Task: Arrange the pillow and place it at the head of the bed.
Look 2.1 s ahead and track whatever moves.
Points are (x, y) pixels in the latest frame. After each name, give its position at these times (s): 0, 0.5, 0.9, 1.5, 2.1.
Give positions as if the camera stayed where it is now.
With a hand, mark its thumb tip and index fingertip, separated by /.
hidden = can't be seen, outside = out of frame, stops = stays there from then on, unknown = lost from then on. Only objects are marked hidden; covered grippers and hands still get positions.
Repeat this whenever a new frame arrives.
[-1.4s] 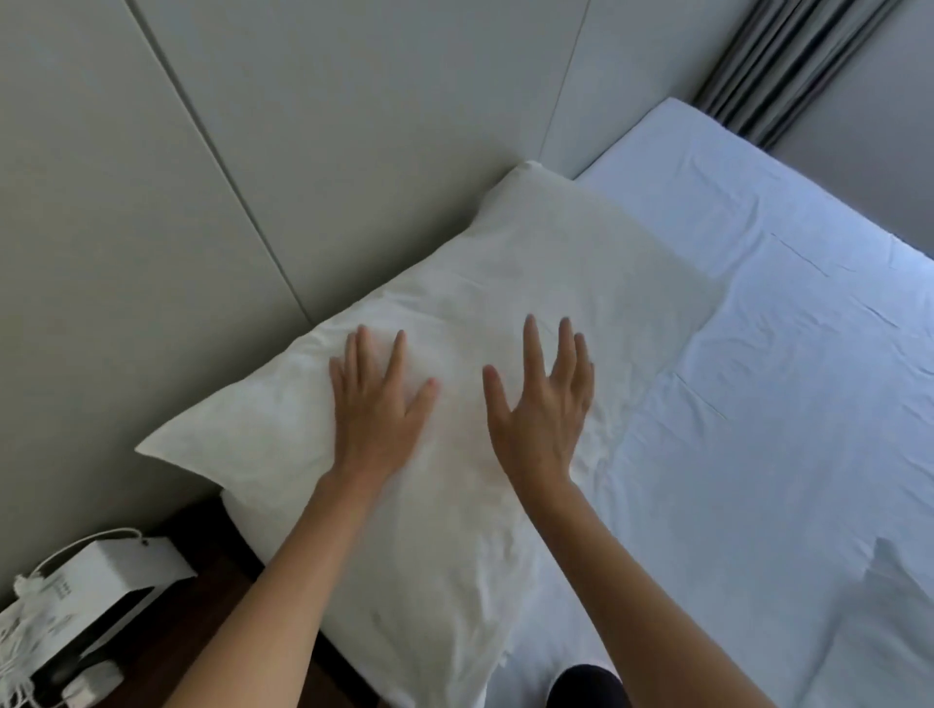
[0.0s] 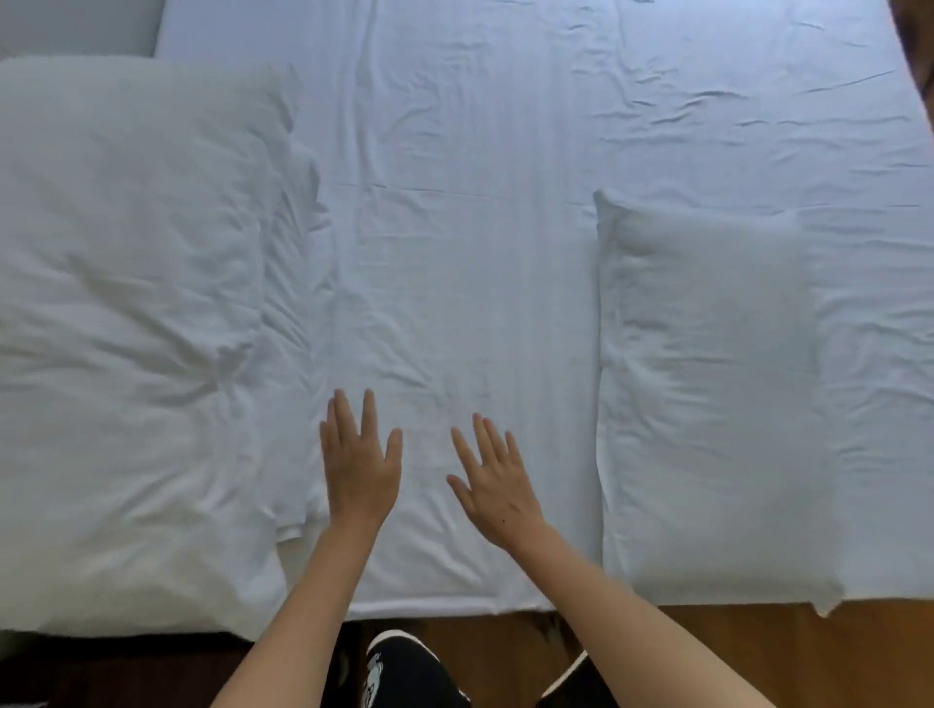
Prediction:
white pillow: (715, 406) (747, 403) (745, 389) (122, 298) outside
left hand: (393, 433)/(366, 395) (689, 445)/(627, 412) (676, 416)/(658, 386) outside outside
right hand: (452, 477)/(460, 438) (782, 419)/(840, 419) (787, 413)/(802, 408) (372, 234)/(376, 145) (34, 390)/(152, 316)

